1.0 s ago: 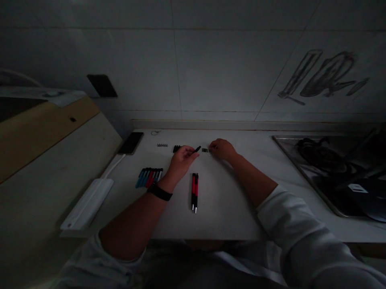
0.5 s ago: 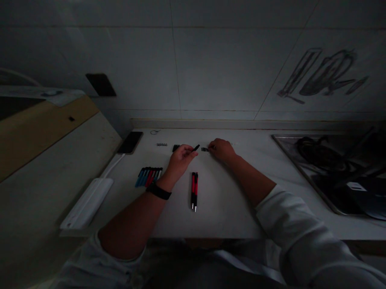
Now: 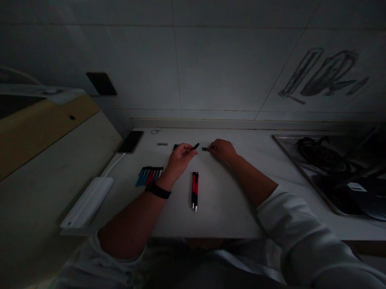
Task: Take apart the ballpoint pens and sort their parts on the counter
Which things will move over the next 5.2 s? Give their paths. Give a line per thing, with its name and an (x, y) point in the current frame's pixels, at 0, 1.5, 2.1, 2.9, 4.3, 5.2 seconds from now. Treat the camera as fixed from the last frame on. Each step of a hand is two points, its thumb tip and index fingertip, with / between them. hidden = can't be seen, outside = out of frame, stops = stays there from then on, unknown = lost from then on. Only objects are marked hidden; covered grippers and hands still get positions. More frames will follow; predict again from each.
black pen grip section: (195, 147) (195, 148) (196, 148) (200, 155) (203, 155) (204, 154)
right hand: (211, 150)/(210, 149) (247, 135)/(245, 135) (244, 145)/(239, 141) (212, 149)/(211, 150) (206, 156)/(206, 160) (206, 157)/(206, 156)

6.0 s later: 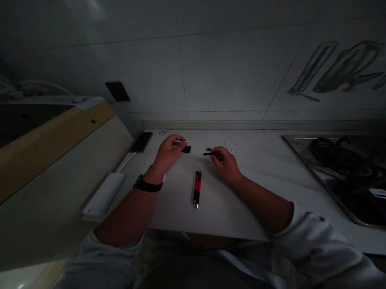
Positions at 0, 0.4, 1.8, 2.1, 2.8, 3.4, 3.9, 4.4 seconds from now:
black pen grip section: (209, 153) (205, 158) (204, 157) (194, 149) (190, 148) hidden hidden hidden
red ballpoint pen (barrel): (200, 183) (200, 183) (200, 183) (200, 183) (200, 183) (203, 185) (206, 183) (211, 184)
black pen grip section: (198, 198) (198, 198) (198, 198) (198, 198) (198, 198) (201, 199) (203, 195) (210, 196)
silver pen tip: (186, 142) (163, 145) stops
silver pen tip: (197, 206) (197, 206) (197, 206) (197, 206) (197, 206) (201, 206) (201, 202) (210, 203)
left hand: (185, 143)/(184, 143) (164, 145)/(165, 146) (200, 162)/(209, 152) (192, 154)/(196, 145) (189, 154)/(194, 146) (195, 153)/(199, 150) (196, 156)/(199, 154) (196, 157)/(199, 154)
right hand: (211, 156)/(210, 153) (208, 160)/(206, 158) (207, 159)/(208, 151) (208, 157)/(208, 151) (208, 159)/(207, 152) (204, 177)/(201, 177) (206, 178)/(210, 172) (208, 176)/(207, 166)

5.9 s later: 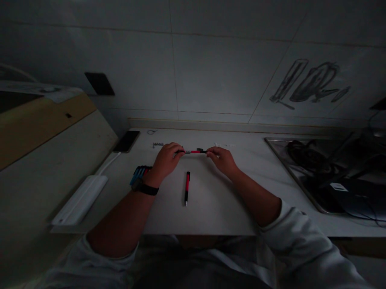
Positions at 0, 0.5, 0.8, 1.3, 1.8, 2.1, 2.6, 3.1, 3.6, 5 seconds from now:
red ballpoint pen (barrel): (191, 152) (191, 152) (192, 154) (191, 154) (191, 154) (191, 156) (192, 156) (186, 151) (182, 156) (157, 177)
black pen grip section: (204, 152) (204, 153) (205, 154) (204, 154) (206, 156) (206, 156) (209, 156) (216, 154) (215, 155) (215, 157)
left hand: (184, 153)/(185, 152) (185, 152)/(185, 152) (186, 154)/(187, 154) (185, 154)/(186, 154) (185, 155)/(186, 154) (185, 155)/(187, 154) (186, 156)/(187, 156) (181, 151)/(182, 151) (179, 155)/(181, 153) (161, 169)/(162, 168)

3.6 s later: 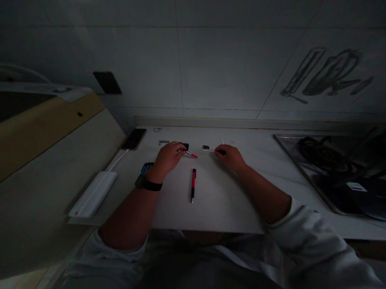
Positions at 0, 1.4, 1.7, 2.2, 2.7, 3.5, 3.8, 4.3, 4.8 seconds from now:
red ballpoint pen (barrel): (188, 153) (164, 173) (163, 175) (165, 170) hidden hidden hidden hidden hidden
black pen grip section: (221, 153) (221, 154) (220, 154) (205, 157) (197, 159) (196, 155) (197, 155) (197, 156) (197, 153)
white ink refill: (209, 153) (208, 153) (207, 153) (212, 148) (215, 148) (229, 137) (230, 148) stops
left hand: (185, 152)/(187, 150) (167, 166)/(168, 165) (165, 166)/(167, 165) (204, 162)/(201, 156) (198, 162)/(198, 157) (198, 157)/(196, 153) (198, 158)/(197, 155) (198, 159)/(198, 155) (199, 156)/(197, 152)
right hand: (215, 153)/(214, 153) (215, 154)/(213, 155) (212, 154)/(211, 155) (207, 152)/(209, 155) (212, 148)/(214, 150) (225, 138)/(222, 137) (233, 145)/(232, 140) (231, 148)/(230, 146) (226, 146)/(223, 145)

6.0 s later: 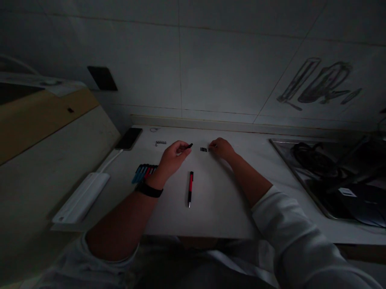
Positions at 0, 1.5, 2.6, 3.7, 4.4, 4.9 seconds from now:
black pen grip section: (189, 146) (184, 142) (190, 148) (191, 150) (195, 159) (201, 157)
left hand: (190, 150)/(189, 148) (185, 145)/(184, 144) (191, 152)/(189, 150) (192, 153)/(191, 150) (195, 162)/(197, 160) (195, 160)/(196, 155)
right hand: (211, 147)/(210, 147) (188, 160)/(186, 160) (242, 148)/(241, 146) (251, 138)/(251, 134) (200, 160)/(199, 163) (206, 154)/(206, 162)

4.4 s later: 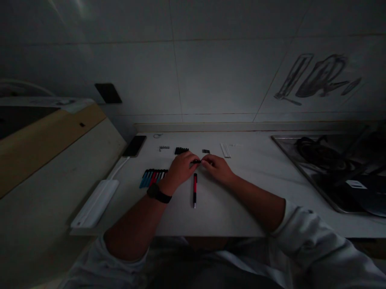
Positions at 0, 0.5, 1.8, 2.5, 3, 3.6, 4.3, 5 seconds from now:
black pen grip section: (197, 161) (203, 158) (204, 158) (205, 156) (203, 160) (202, 161) (203, 163) (190, 151)
silver pen tip: hidden (197, 158) (197, 157) (167, 139) hidden hidden hidden hidden
left hand: (198, 163)/(200, 162) (197, 161)/(198, 157) (197, 158)/(197, 159) (169, 140)/(169, 139) unknown
right hand: (202, 162)/(201, 164) (208, 155)/(209, 163) (204, 161)/(205, 159) (207, 159)/(208, 156) (205, 162)/(205, 159) (204, 163)/(204, 161) (205, 164)/(204, 154) (206, 158)/(206, 152)

